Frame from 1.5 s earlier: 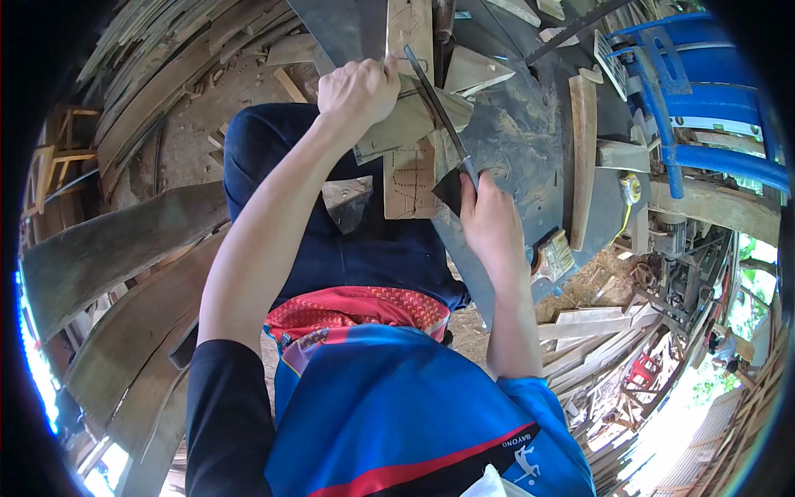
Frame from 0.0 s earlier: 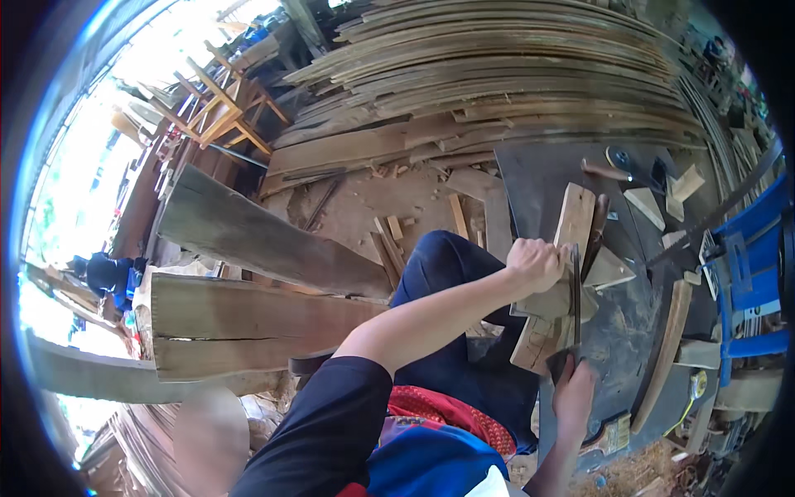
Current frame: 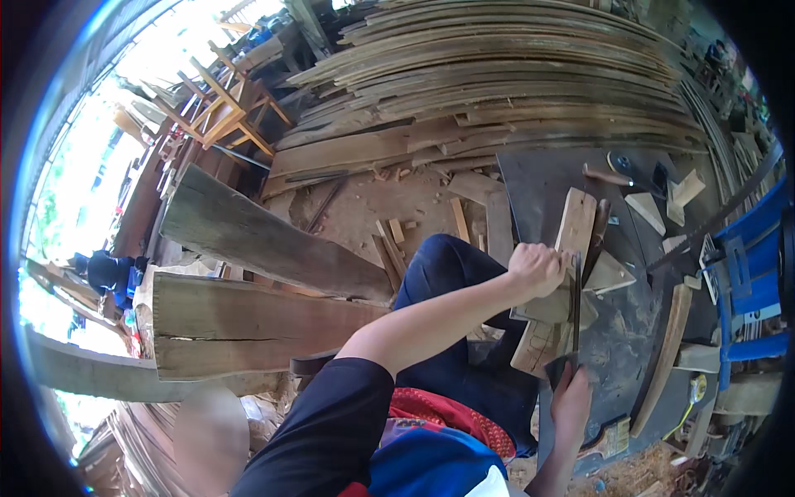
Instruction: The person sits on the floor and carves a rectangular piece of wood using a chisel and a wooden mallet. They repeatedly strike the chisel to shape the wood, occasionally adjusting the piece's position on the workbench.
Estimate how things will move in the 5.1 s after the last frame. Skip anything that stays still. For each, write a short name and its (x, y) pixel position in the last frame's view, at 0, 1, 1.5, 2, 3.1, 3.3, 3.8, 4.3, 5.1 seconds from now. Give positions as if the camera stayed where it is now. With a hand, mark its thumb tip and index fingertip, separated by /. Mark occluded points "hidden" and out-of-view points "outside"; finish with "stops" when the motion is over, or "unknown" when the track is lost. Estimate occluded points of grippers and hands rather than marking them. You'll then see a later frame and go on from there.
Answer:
hand saw with black handle: (571, 345) (575, 337) (566, 336) (581, 331) (579, 326) (570, 369) (580, 340) (577, 347) (573, 367)
small wood piece with drawn outline: (554, 307) (554, 306) (543, 305) (569, 299) (572, 298) (573, 299) (573, 306) stops
left hand: (569, 253)/(544, 273) (540, 334)/(551, 261) (523, 330)/(536, 264) (564, 323)/(560, 254) (563, 320)/(573, 255) (564, 320)/(577, 256) (564, 325)/(582, 264) stops
right hand: (570, 364)/(572, 371) (572, 363)/(573, 375) (563, 362)/(565, 373) (580, 357)/(580, 369) (576, 350)/(579, 360) (571, 386)/(575, 394) (573, 364)/(576, 374) (571, 372)/(571, 382) (565, 389)/(565, 400)

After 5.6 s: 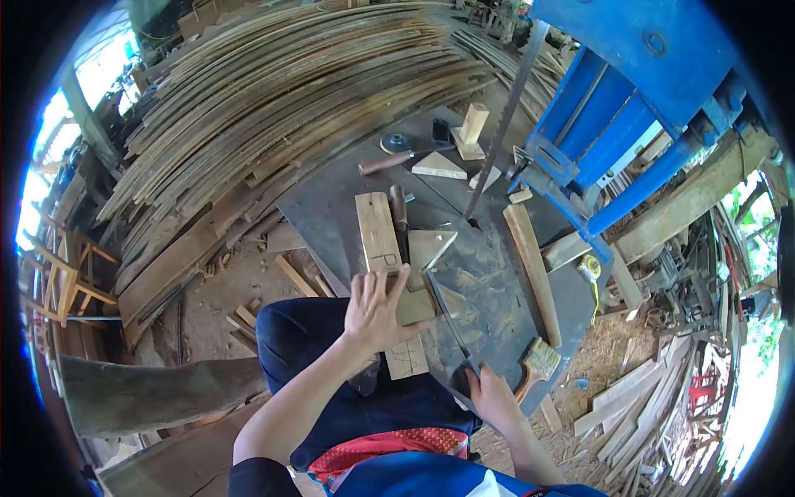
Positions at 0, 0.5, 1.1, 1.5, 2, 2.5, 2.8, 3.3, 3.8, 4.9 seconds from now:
hand saw with black handle: (462, 350) (499, 325) (508, 311) stops
small wood piece with drawn outline: (417, 304) (417, 289) (400, 322) (350, 322) (436, 339) (446, 328) (434, 328) stops
curved plank lettered PHU HUY: (386, 266) (386, 266) (386, 266) (402, 275) (406, 268) stops
chisel with reddish wooden handle: (397, 159) (397, 159) (397, 159) (397, 159) (397, 159) (397, 159) (385, 162) (382, 170) (531, 260) (538, 258)
left hand: (424, 323)/(402, 262) (421, 312)/(392, 255) (398, 346)/(388, 285) (351, 347)/(330, 293) (428, 363)/(428, 309) (441, 358)/(443, 319) (405, 359)/(405, 339) (416, 372)/(418, 336) stops
right hand: (469, 370)/(476, 376) (506, 353)/(514, 361) (428, 364)/(457, 338) (436, 352)/(451, 318) (488, 298)/(501, 282) (408, 185)/(401, 170) (392, 157)/(386, 140) (395, 166)/(397, 158) (513, 260)/(504, 243) (559, 233)/(543, 229)

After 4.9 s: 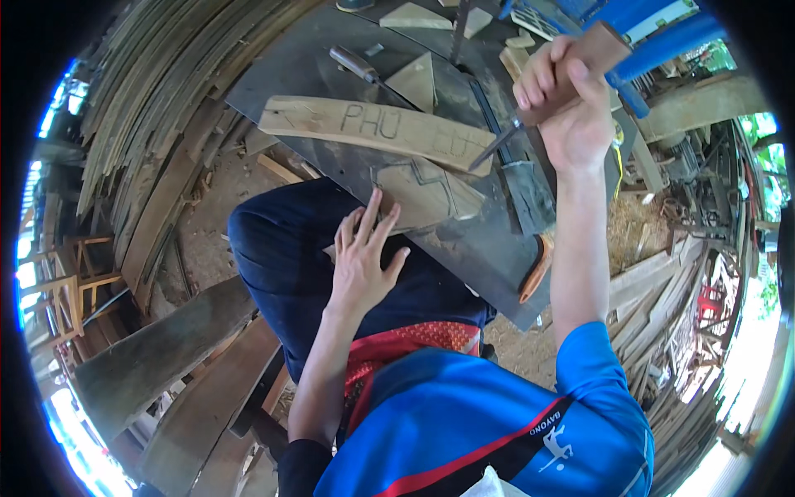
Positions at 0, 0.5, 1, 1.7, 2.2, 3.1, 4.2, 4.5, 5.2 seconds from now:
chisel with reddish wooden handle: (553, 89) (453, 63) (389, 57) stops
chisel with dark worn handle: (361, 70) (361, 70) (351, 63) (643, 139) (508, 142) (497, 132) (408, 131) (414, 131) (448, 121)
long wooden club mallet: (515, 65) (515, 65) (515, 65) (515, 65) (515, 65) (515, 65) (630, 169) (594, 186) (581, 224)
left hand: (403, 251)/(397, 208) (400, 250)/(394, 206) (401, 250)/(397, 206) (399, 251)/(394, 205) (400, 250)/(395, 206) (528, 150)/(517, 105) (385, 74)/(392, 76) (361, 57)/(374, 61) (452, 82)/(444, 102)
right hand: (582, 57)/(556, 53) (354, 11)/(384, 9) (353, 68)/(360, 53) (704, 97)/(672, 79) (486, 115)/(490, 126) (440, 158)/(443, 131) (617, 266)/(613, 254) (585, 276)/(593, 257) (552, 287)/(562, 266)

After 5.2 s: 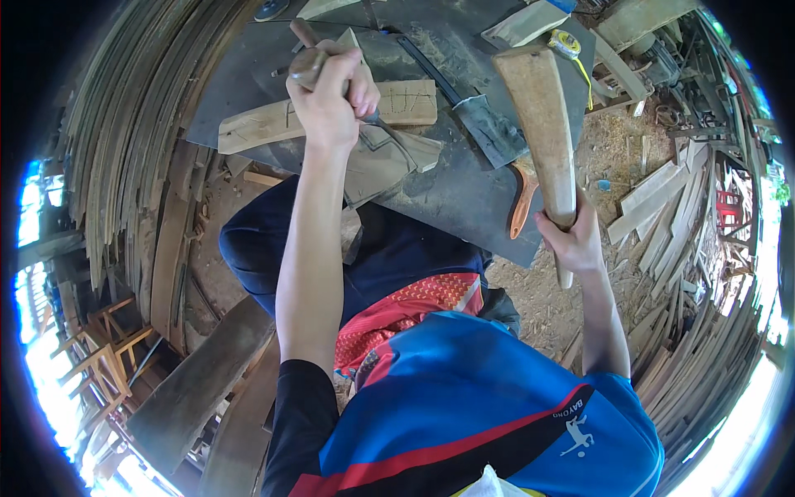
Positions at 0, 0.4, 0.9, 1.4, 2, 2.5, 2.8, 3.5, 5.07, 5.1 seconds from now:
chisel with dark worn handle: (335, 87) (338, 99) (388, 85) (385, 80) (393, 81) (402, 74) (398, 76) (382, 84) (355, 93) (353, 91)
long wooden club mallet: (549, 143) (573, 142) (571, 104) (509, 63) (490, 39) (602, 4) (633, 10) (430, 71) (464, 202) (464, 203)
left hand: (349, 49)/(349, 69) (372, 64)/(372, 81) (439, 80)/(416, 93) (434, 81)/(415, 89) (434, 76)/(415, 96) (440, 79)/(424, 94) (432, 74)/(411, 99) (430, 74)/(414, 93) (393, 77)/(383, 99) (392, 76)/(383, 98)
right hand: (538, 216)/(546, 192) (548, 206)/(556, 195) (571, 174)/(568, 157) (564, 129)/(570, 116) (532, 111)/(569, 107) (537, 116)/(559, 81) (548, 108)/(570, 101) (516, 123)/(545, 86) (481, 245)/(505, 243) (481, 245)/(505, 243)

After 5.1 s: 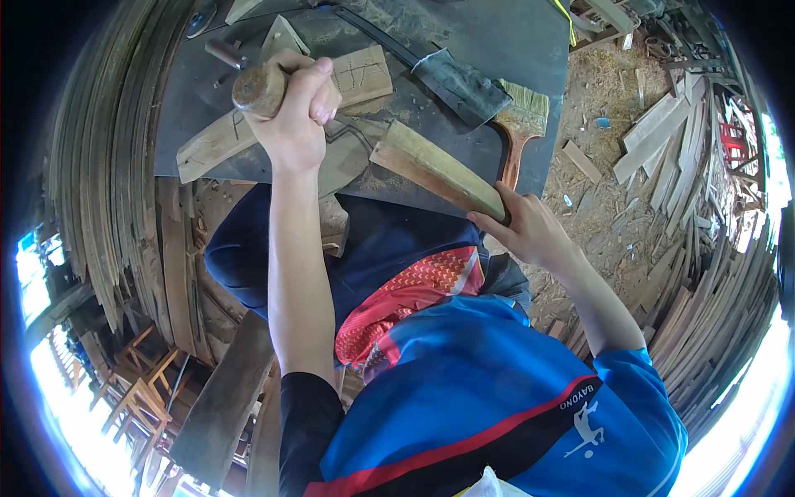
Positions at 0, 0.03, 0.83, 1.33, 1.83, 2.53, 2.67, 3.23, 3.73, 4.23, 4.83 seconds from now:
chisel with dark worn handle: (276, 94) (274, 93) (236, 147) (248, 156) (256, 143) (351, 64) (354, 68) (345, 80) (361, 63) (354, 67) (346, 75)
long wooden club mallet: (445, 174) (445, 175) (447, 180) (476, 161) (479, 156) hidden (443, 35) (420, 31) hidden hidden outside
left hand: (315, 62)/(310, 91) (315, 61)/(310, 90) (226, 114)/(236, 136) (244, 128)/(251, 147) (287, 105)/(287, 121) (391, 69)/(379, 77) (394, 72)/(382, 84) (396, 77)/(377, 92) (402, 74)/(389, 84) (398, 75)/(386, 86) (397, 87)/(381, 100)
right hand: (471, 219)/(500, 210) (471, 219)/(500, 210) (475, 220)/(500, 206) (494, 198)/(497, 202) (501, 194)/(503, 195) (569, 107)/(574, 66) (537, 98)/(559, 68) (530, 106)/(555, 50) (559, 102)/(561, 65) (587, 32)/(582, 36) (570, 106)/(559, 100)

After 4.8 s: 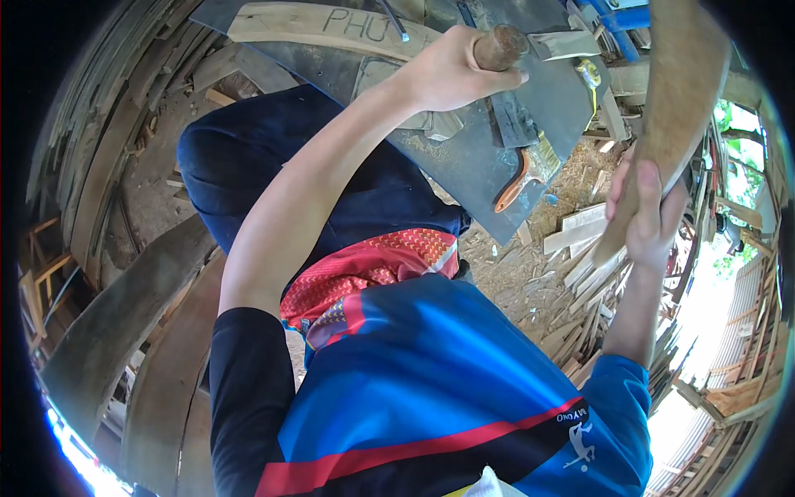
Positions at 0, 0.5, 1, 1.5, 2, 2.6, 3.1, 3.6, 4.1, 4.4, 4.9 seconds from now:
chisel with dark worn handle: (489, 55) (451, 28) (393, 20) (399, 33) (431, 32) (498, 38) (491, 32) (390, 35) (383, 53) (395, 51) (415, 46)
long wooden club mallet: (673, 106) (491, 189) (471, 192) (468, 189) (508, 165) (589, 72) (653, 63) (539, 157) (477, 211) (460, 210) (441, 192)
left hand: (522, 88)/(493, 87) (489, 26)/(471, 28) (410, 2)/(387, 14) (421, 21)/(397, 32) (463, 10)/(453, 23) (524, 56)/(502, 62) (509, 68)/(484, 77) (423, 22)/(407, 31) (406, 43)/(387, 57) (416, 45)/(397, 59) (455, 52)/(442, 61)
right hand: (638, 158)/(617, 155) (487, 218)/(488, 219) (473, 224)/(476, 219) (471, 222)/(474, 220) (506, 197)/(503, 206) (628, 112)/(620, 116) (647, 79)/(633, 100) (539, 188)/(531, 199) (485, 237)/(481, 239) (472, 243)/(478, 241) (456, 227)/(480, 222)

